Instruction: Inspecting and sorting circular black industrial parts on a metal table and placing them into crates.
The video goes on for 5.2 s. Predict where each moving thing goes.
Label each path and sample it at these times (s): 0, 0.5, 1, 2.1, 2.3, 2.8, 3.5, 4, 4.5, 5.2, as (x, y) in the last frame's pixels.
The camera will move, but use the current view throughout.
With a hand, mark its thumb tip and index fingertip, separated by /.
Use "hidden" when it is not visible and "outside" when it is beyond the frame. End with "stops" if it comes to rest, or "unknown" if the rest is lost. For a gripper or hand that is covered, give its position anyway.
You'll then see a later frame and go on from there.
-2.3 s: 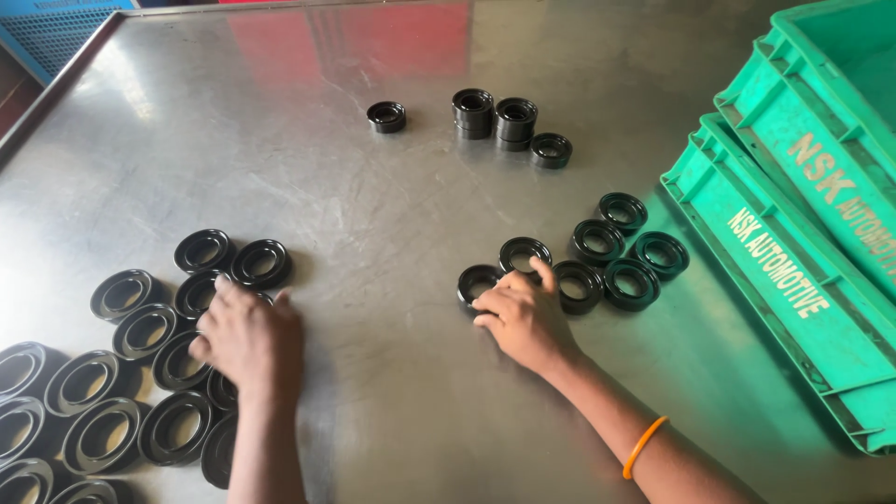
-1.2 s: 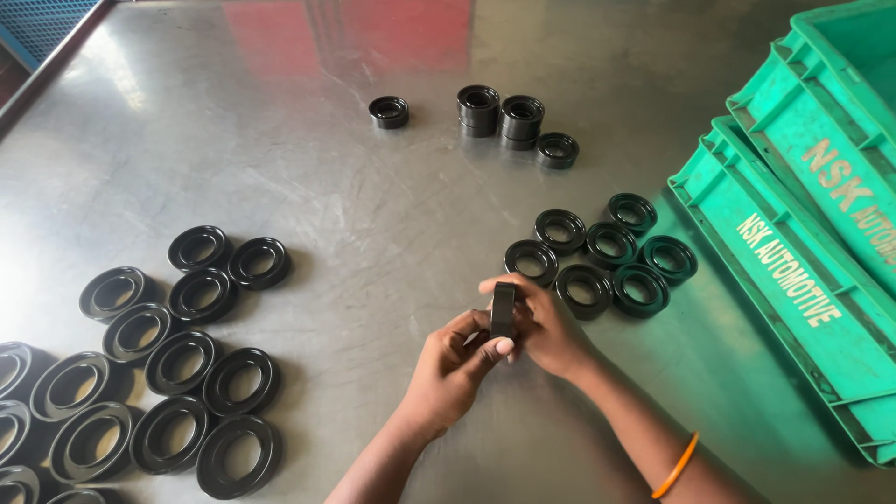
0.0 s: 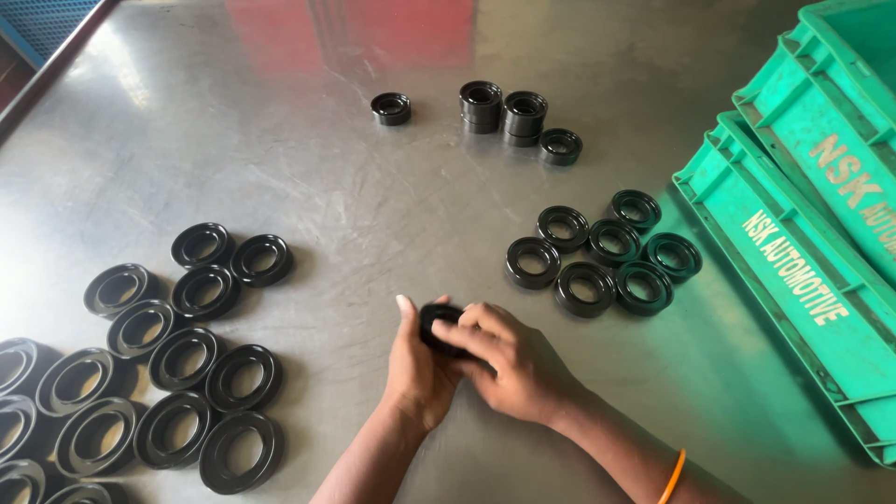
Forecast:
black ring seal: (445, 329) (464, 323) (523, 293) hidden hidden hidden hidden hidden hidden (552, 323)
black ring seal: (260, 259) (260, 259) (299, 279) (503, 318) (489, 306) (453, 327) (467, 287) (509, 276) stops
black ring seal: (244, 378) (244, 378) (244, 378) (244, 378) (244, 378) (244, 378) (242, 390) (477, 306) (482, 315) (482, 328)
left hand: (396, 301)/(453, 298) (431, 290)/(435, 322) (326, 284)/(307, 288) (503, 340)/(511, 329) (460, 296)/(495, 307) (396, 292)/(464, 300) (306, 354)/(257, 368) (482, 321)/(475, 317) (497, 334)/(505, 323) (485, 325)/(502, 328)
right hand: (460, 345)/(447, 312) (460, 366)/(447, 333) (499, 321)/(529, 316) (505, 301)/(486, 283) (493, 306)/(482, 288) (472, 341)/(466, 302) (456, 322)/(449, 304) (511, 282)/(513, 260) (498, 307)/(478, 278) (491, 307)/(466, 290)

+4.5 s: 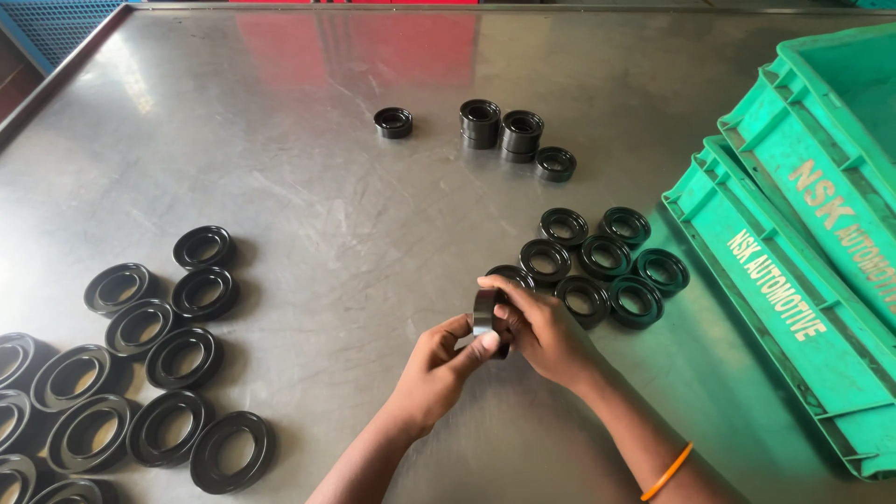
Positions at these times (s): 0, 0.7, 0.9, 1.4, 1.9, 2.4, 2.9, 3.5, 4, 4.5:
black ring seal: (487, 322) (486, 334) (463, 316) (450, 340) (556, 260) (607, 261) (614, 248) stops
black ring seal: (182, 358) (182, 358) (182, 358) (182, 358) (187, 362) (310, 308) (489, 311) (498, 324) (495, 330) (448, 325)
left hand: (500, 342)/(507, 332) (487, 334)/(503, 337) (426, 303)/(466, 311) (398, 308)/(453, 317) (263, 297)/(229, 314) (333, 306)/(336, 308) (484, 332)/(482, 322) (500, 353)/(502, 340) (501, 348)/(507, 340) (389, 305)/(446, 294)
right hand: (499, 317)/(480, 288) (494, 316)/(470, 299) (478, 325)/(467, 319) (443, 382)/(432, 328) (540, 276)/(543, 263) (585, 255)/(592, 241) (503, 305)/(489, 281) (502, 321)/(481, 283) (496, 330)/(480, 294) (470, 361)/(464, 340)

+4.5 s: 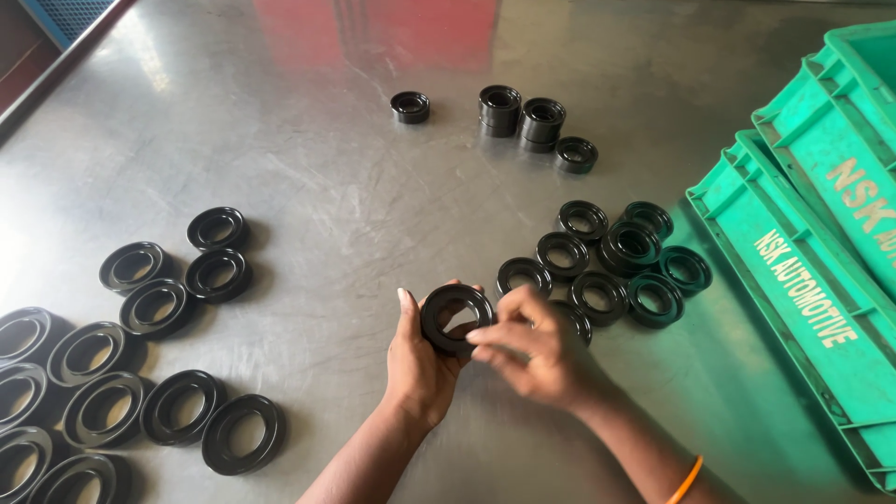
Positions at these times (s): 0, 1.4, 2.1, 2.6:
black ring seal: (456, 318) (579, 252) stops
black ring seal: (217, 274) (520, 316) stops
left hand: (397, 295)/(456, 285) (500, 335)/(503, 319) (518, 345)/(508, 330) (515, 353)/(523, 336)
right hand: (478, 356)/(473, 334) (515, 305)/(498, 288) (519, 317)/(500, 283) (507, 314)/(499, 288)

